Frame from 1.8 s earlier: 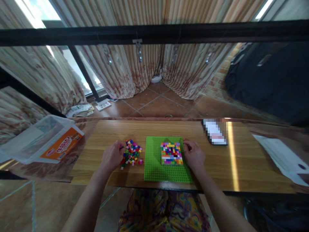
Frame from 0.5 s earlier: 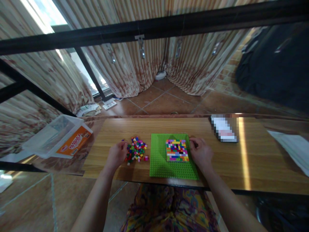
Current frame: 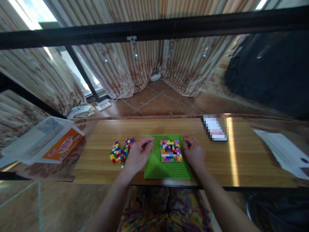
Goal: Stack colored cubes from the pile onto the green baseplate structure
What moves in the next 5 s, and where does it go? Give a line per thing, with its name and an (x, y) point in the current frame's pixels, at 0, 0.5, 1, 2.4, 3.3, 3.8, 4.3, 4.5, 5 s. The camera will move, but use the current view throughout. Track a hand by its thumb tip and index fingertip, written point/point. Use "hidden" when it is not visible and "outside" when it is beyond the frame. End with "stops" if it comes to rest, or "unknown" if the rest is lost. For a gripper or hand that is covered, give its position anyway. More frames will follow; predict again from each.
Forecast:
small purple cube: (153, 142) (165, 142) (166, 143) hidden hidden hidden hidden hidden hidden
small magenta cube: (141, 160) (141, 160) (141, 160) (141, 160) (141, 160) (141, 161) (152, 153) (161, 146) (164, 142)
left hand: (153, 144)/(155, 142) (164, 145)/(165, 145) (165, 144)/(166, 144) (161, 152)/(167, 143) (136, 164)/(139, 160) (140, 162)/(142, 162) (151, 154)/(153, 155) (159, 149)/(162, 149) (162, 145)/(165, 145)

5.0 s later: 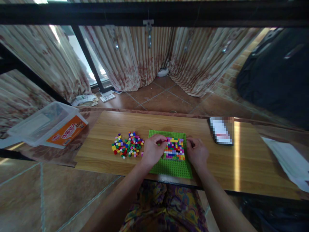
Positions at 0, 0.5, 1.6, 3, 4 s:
left hand: (165, 142)/(168, 142) (164, 143)/(167, 143) (165, 141)/(168, 140) (163, 138)/(166, 137) (141, 153)/(142, 156)

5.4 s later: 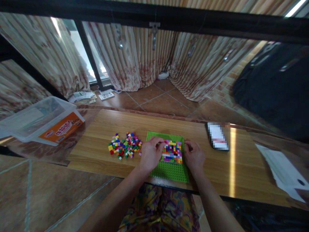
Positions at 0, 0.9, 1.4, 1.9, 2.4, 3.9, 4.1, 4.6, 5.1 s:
small pink cube: (140, 154) (140, 154) (140, 154) (140, 154) (140, 154) (140, 154) (140, 154) (149, 149) (160, 143)
left hand: (164, 143)/(166, 144) (165, 142)/(168, 141) (162, 138)/(167, 139) (166, 139)/(169, 145) (167, 139)/(171, 142) (167, 141)/(170, 146) (164, 135)/(168, 142) (160, 137)/(166, 143) (167, 140)/(171, 145)
right hand: (187, 144)/(184, 144) (186, 145)/(184, 144) (186, 145)/(184, 144) (186, 145)/(184, 144) (186, 145)/(184, 144) (171, 137)/(169, 134) (141, 145)/(142, 148) (132, 147)/(134, 151) (161, 145)/(159, 144)

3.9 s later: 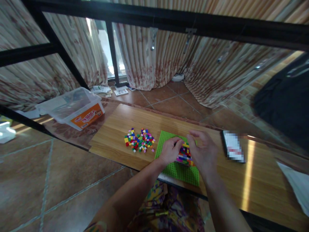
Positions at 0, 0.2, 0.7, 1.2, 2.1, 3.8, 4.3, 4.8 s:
small pink cube: (153, 150) (153, 150) (163, 146) (174, 142) (193, 148) hidden hidden hidden
left hand: (181, 142)/(183, 147) (178, 135)/(181, 143) (174, 136)/(179, 144) (181, 141)/(184, 147) (180, 140)/(184, 145) (181, 140)/(183, 145) stops
right hand: (187, 138)/(185, 135) (155, 141)/(156, 145) (147, 142)/(148, 146) (177, 143)/(174, 143) (194, 148)/(191, 147) (192, 144)/(189, 144) (191, 142)/(186, 143) unknown

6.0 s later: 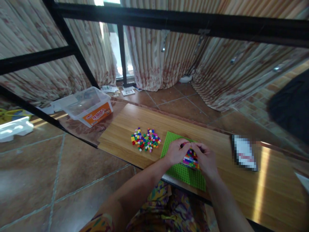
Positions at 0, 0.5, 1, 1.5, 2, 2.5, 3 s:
small blue cube: hidden (153, 130) (153, 131) (174, 136) (205, 151) (201, 149) (202, 148)
right hand: (191, 144)/(190, 145) (164, 131)/(160, 128) (153, 133)/(150, 132) (175, 139)/(172, 134) (206, 153)/(205, 151) (201, 152)/(203, 150) (201, 151)/(203, 147)

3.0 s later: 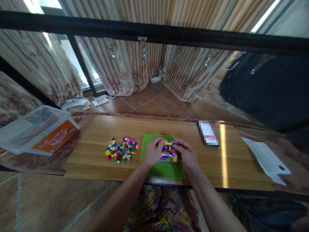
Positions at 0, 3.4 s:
right hand: (174, 146)/(175, 141) (178, 154)/(170, 152)

